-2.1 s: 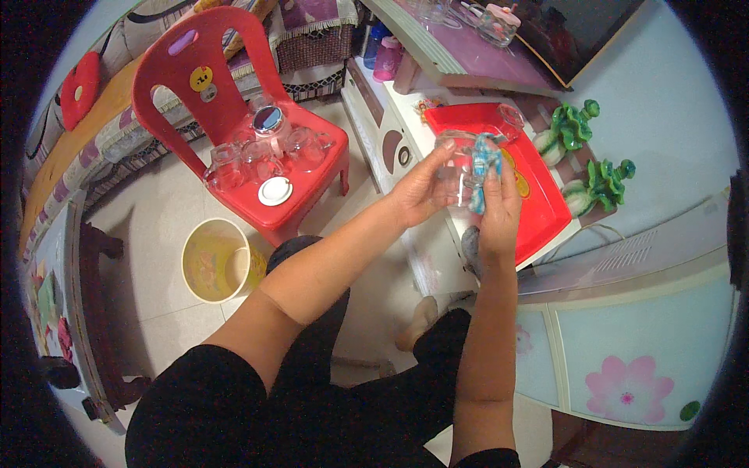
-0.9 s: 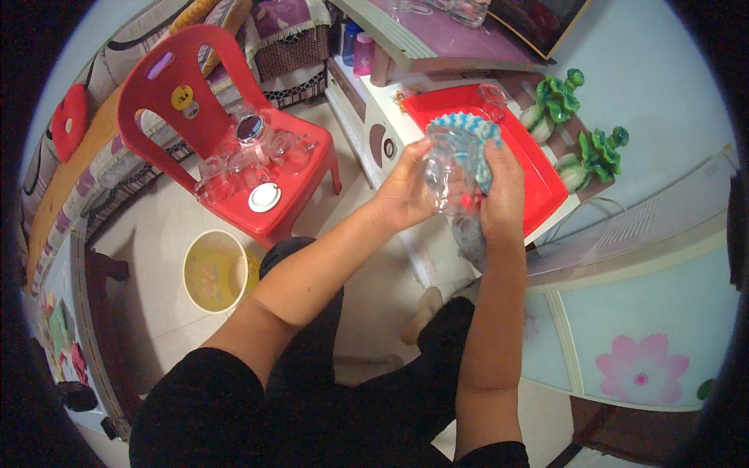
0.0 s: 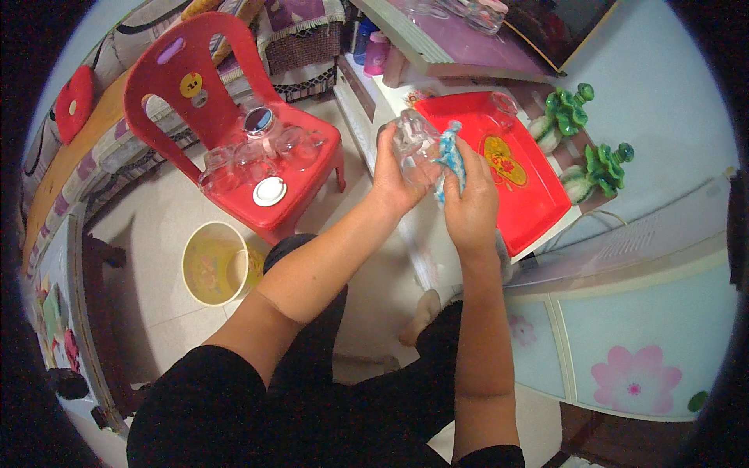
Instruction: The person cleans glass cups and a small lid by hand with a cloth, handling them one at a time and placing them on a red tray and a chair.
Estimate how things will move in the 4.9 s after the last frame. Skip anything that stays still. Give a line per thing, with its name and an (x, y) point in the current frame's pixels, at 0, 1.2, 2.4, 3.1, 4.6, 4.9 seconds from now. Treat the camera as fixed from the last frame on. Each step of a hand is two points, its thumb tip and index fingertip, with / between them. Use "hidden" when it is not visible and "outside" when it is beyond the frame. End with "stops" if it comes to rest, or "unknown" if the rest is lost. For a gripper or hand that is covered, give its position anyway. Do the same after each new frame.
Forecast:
blue and white striped cloth: (451, 159) (501, 200) (567, 208) (561, 205) (471, 166) (467, 171)
clear glass mug: (418, 149) (480, 180) (506, 144) (504, 136) (517, 140) (517, 140)
left hand: (392, 125)/(423, 128) (467, 170)/(459, 153) (505, 124)/(491, 132) (497, 119)/(488, 128) (268, 195)/(248, 186) (287, 195)/(262, 185)
right hand: (448, 171)/(461, 142) (501, 187)/(510, 187) (592, 195)/(581, 200) (585, 190)/(574, 192) (494, 146)/(483, 147) (488, 150)/(477, 151)

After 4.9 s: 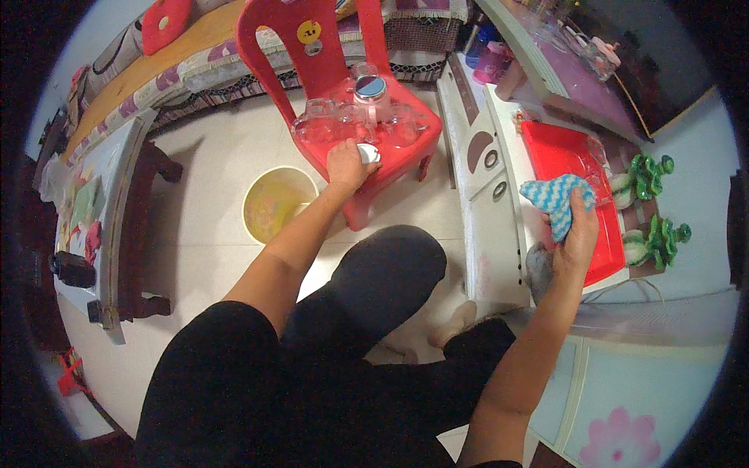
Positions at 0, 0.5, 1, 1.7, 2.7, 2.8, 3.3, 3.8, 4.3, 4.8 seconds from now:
blue and white striped cloth: (557, 200) (562, 205) (556, 204) (570, 188) (570, 191) (580, 196) (541, 179) (574, 203) (574, 188) (540, 169)
round white lid: (367, 153) (369, 161) (386, 143) (555, 201) (543, 223) (541, 218) (532, 190) (558, 232) (551, 213) (525, 203)
left hand: (375, 166)/(354, 148) (367, 172)/(361, 144) (379, 149)/(379, 141) (544, 163)/(568, 179) (541, 170)/(567, 202) (535, 165)/(565, 198) (535, 166)/(552, 177) (559, 194)/(577, 225) (542, 180)/(570, 202) (528, 162)/(549, 174)
right hand: (581, 188)/(570, 186) (585, 196)/(576, 191) (578, 193)/(571, 188) (561, 199)/(581, 185) (578, 204)/(587, 197) (588, 207)/(590, 201) (533, 202)/(551, 185) (587, 208)/(594, 203) (571, 203)/(577, 193) (534, 202)/(545, 183)

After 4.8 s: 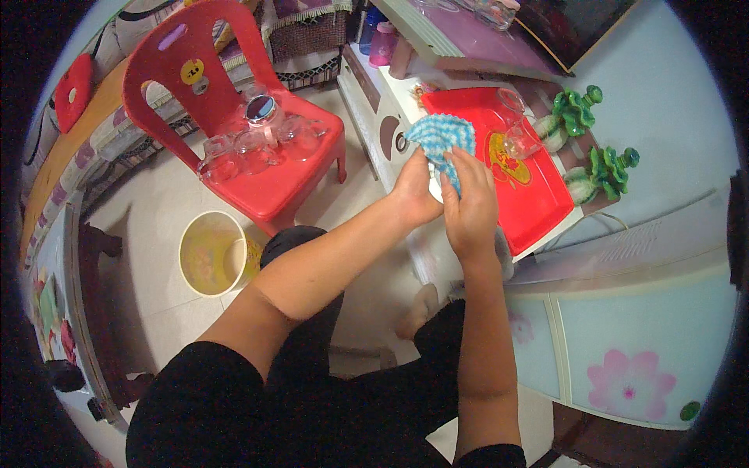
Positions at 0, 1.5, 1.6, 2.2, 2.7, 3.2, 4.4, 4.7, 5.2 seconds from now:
blue and white striped cloth: (444, 142) (481, 157) (492, 151) (439, 151) (517, 184) (577, 212) (572, 211) (565, 204) (539, 190)
round white lid: (435, 183) (446, 168) (448, 171) (431, 176) (493, 181) (516, 108) (548, 137) (541, 130) (541, 130)
left hand: (432, 137)/(457, 142) (423, 128)/(465, 138) (427, 129)/(470, 141) (425, 134)/(449, 140) (476, 175)/(475, 181) (503, 102)/(499, 104) (537, 141)/(541, 126) (437, 106)/(436, 98) (414, 94)/(404, 87)
right hand: (446, 178)/(454, 154) (490, 183)/(498, 163) (497, 179)/(506, 163) (444, 185)/(448, 162) (523, 175)/(527, 168) (601, 206)/(595, 203) (595, 205)/(590, 200) (588, 196)/(581, 192) (565, 179)/(555, 177)

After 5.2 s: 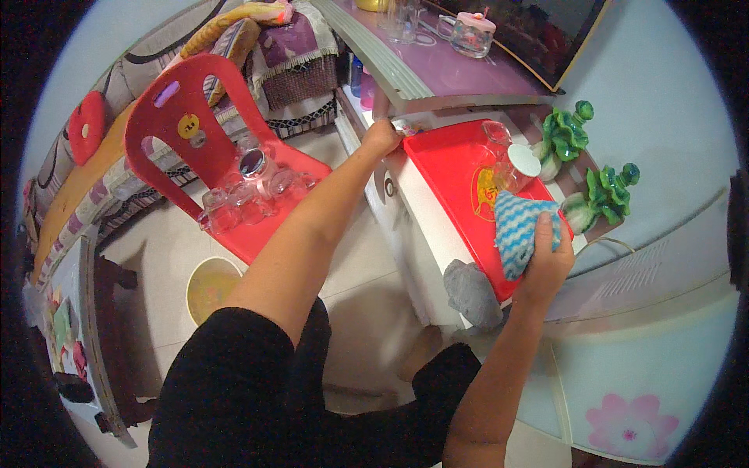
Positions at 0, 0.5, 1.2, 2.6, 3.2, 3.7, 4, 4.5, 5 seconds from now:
blue and white striped cloth: (521, 229) (465, 233) (451, 278) (490, 258) (491, 257) (475, 253) (463, 250) (413, 264) (416, 265)
small clear snack bag: (404, 128) (374, 140) (450, 220) (508, 198) (513, 204) (504, 199) (495, 195) (364, 155) (399, 121)
left hand: (401, 135)/(391, 129) (359, 142)/(356, 138) (411, 195)/(438, 201) (407, 193)/(434, 171) unknown
right hand: (548, 215)/(539, 212) (487, 216)/(479, 206) (460, 233)/(457, 224) (520, 218)/(493, 209) (522, 218)/(504, 200) (545, 220)/(516, 199) (499, 206)/(488, 183) (413, 223)/(413, 217) (418, 220)/(415, 217)

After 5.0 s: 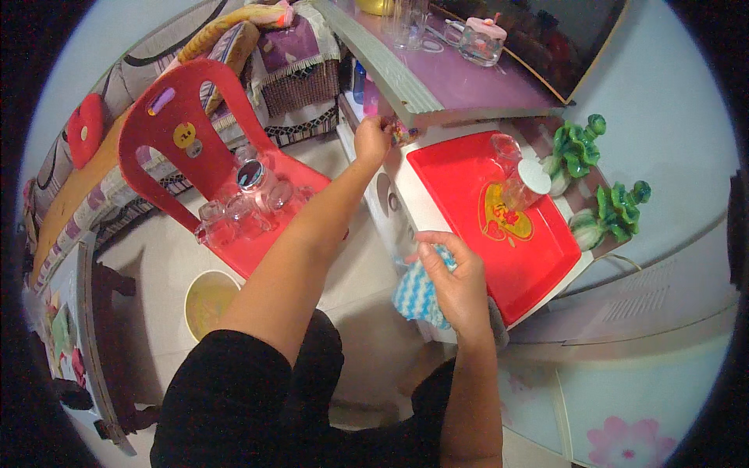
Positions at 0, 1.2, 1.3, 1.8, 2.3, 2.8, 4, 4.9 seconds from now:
blue and white striped cloth: (420, 292) (447, 233) (447, 234) (498, 229) (517, 233) (432, 223) (452, 228) (443, 241)
clear glass mug: (295, 198) (298, 198) (297, 198) (385, 153) (415, 188) (432, 217) (457, 229) (448, 232)
left hand: (390, 129)/(387, 125) (294, 210)/(295, 179) (295, 211)/(296, 178) (321, 151)/(383, 146) (348, 169)/(416, 171) (382, 181)/(421, 178) (417, 210)/(446, 199) (403, 214)/(442, 188)
right hand: (423, 246)/(420, 240) (467, 231)/(458, 213) (468, 232)/(460, 214) (516, 232)/(516, 211) (534, 235)/(537, 226) (435, 257)/(431, 221) (439, 262)/(434, 221) (453, 256)/(459, 199)

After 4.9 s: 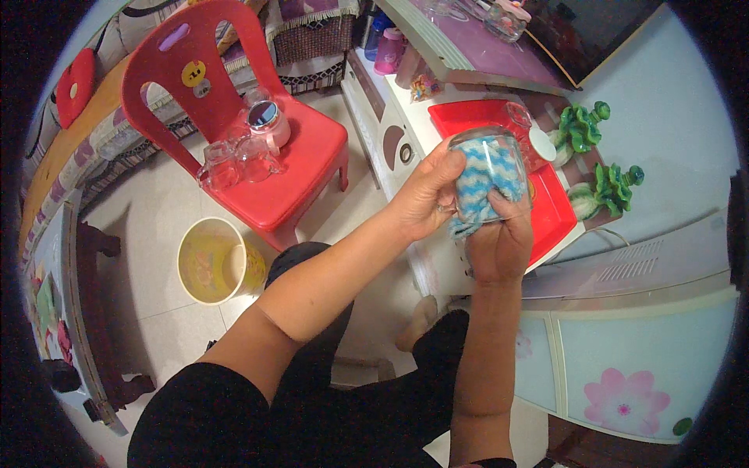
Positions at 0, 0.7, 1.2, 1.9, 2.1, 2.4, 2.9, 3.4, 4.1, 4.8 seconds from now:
blue and white striped cloth: (486, 180) (481, 175) (487, 179) (496, 184) (510, 171) (468, 162) (472, 174) (463, 165) (469, 201) (444, 177)
clear glass mug: (487, 174) (486, 172) (490, 174) (500, 172) (514, 178) (475, 168) (474, 166) (469, 166) (425, 130) (455, 155)
left hand: (459, 149)/(482, 136) (460, 149)/(478, 141) (462, 149)/(481, 146) (465, 149)/(482, 142) (469, 152)/(484, 154) (451, 147)/(479, 156) (445, 141)/(487, 154) (450, 142)/(472, 150) (389, 105)/(432, 121) (419, 131)/(451, 139)
right hand: (497, 193)/(500, 147) (482, 182)/(484, 168) (486, 193)/(488, 168) (506, 191)/(505, 158) (497, 199)/(502, 171) (457, 202)/(460, 165) (474, 188)/(476, 156) (458, 191)/(463, 170) (489, 196)/(472, 173) (451, 201)/(455, 180)

